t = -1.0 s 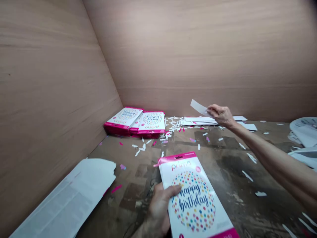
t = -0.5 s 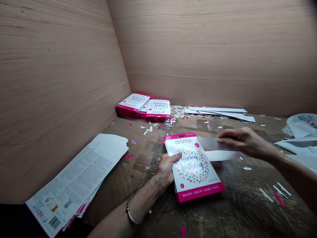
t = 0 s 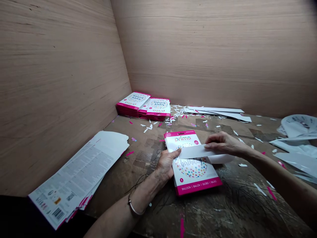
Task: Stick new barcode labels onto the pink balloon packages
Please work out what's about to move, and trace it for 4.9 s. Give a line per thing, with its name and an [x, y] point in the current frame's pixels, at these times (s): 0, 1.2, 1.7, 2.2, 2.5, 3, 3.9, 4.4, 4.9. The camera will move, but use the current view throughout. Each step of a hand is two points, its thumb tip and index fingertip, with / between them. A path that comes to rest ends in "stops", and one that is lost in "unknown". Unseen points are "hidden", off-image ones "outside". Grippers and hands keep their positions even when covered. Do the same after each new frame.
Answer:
bundle of pink balloon packages: [191, 163] [208, 182] [215, 187] [205, 185] [204, 182] [248, 165] [221, 190] [220, 190] [217, 189]
white paper strip: [203, 153] [199, 158] [208, 166] [203, 166] [204, 172] [248, 154] [211, 174] [212, 176] [212, 177]
left hand: [182, 150]/[182, 146] [189, 164]/[188, 152] [198, 172]/[196, 162] [194, 168]/[194, 158] [199, 172]/[199, 164] [202, 172]/[208, 171] [200, 183]/[200, 178] [201, 181]/[198, 180] [206, 186]/[200, 181]

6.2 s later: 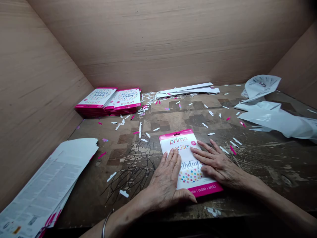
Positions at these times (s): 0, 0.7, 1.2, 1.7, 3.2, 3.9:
bundle of pink balloon packages: [188, 163] [186, 155] [185, 155] [184, 156] [187, 163] [193, 172]
white paper strip: [186, 155] [184, 146] [184, 146] [182, 148] [184, 155] [188, 163]
white barcode label: hidden outside outside outside [187, 153] hidden
left hand: [197, 203]/[182, 156] [183, 179]/[186, 153] [181, 177]/[184, 152] [186, 182]/[183, 152] [196, 201]/[184, 157] [203, 215]/[188, 167]
right hand: [202, 169]/[192, 154] outside outside outside [191, 154]/[194, 156] [194, 158]/[201, 154]

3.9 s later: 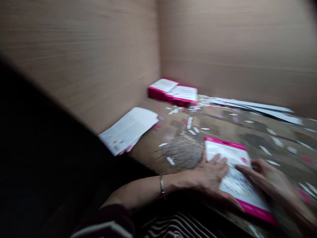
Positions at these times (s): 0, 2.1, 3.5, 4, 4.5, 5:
bundle of pink balloon packages: [163, 87] [163, 87] hidden [162, 81] [193, 89] [222, 128]
left hand: [243, 211]/[232, 168] [154, 91]/[158, 93] unknown
right hand: [238, 166]/[247, 168] [198, 154]/[195, 156] unknown

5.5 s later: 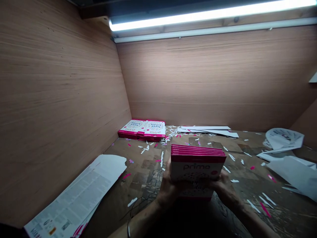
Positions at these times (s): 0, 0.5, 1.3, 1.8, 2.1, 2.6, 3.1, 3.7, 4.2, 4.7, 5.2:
left hand: [193, 186]/[185, 166] [188, 187]/[183, 177] [187, 187]/[182, 176] [187, 187]/[182, 176] [186, 186]/[183, 177] [187, 187]/[182, 177] [186, 185]/[182, 176] stops
right hand: [203, 181]/[202, 171] [214, 184]/[221, 156] [224, 169]/[229, 153] [220, 168]/[222, 152] [219, 167]/[222, 155] [221, 170]/[224, 155] [223, 170]/[226, 157] [223, 170]/[226, 156] [223, 172]/[231, 162] [224, 173]/[229, 165] [224, 171]/[230, 161]

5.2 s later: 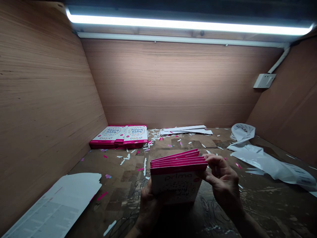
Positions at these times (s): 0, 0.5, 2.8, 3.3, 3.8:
bundle of pink balloon packages: [177, 178] [177, 178] hidden [180, 182] [186, 182]
right hand: [202, 173]/[206, 161] [201, 174]/[200, 156] unknown

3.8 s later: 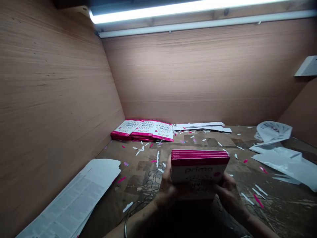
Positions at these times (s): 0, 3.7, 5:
bundle of pink balloon packages: [198, 177] [177, 172] [178, 176]
white paper strip: hidden [203, 128] [210, 138]
left hand: [193, 187]/[185, 169] [171, 168]/[175, 170] [173, 169]/[175, 169]
right hand: [205, 182]/[207, 173] [190, 127]/[190, 128] [193, 137]/[192, 139]

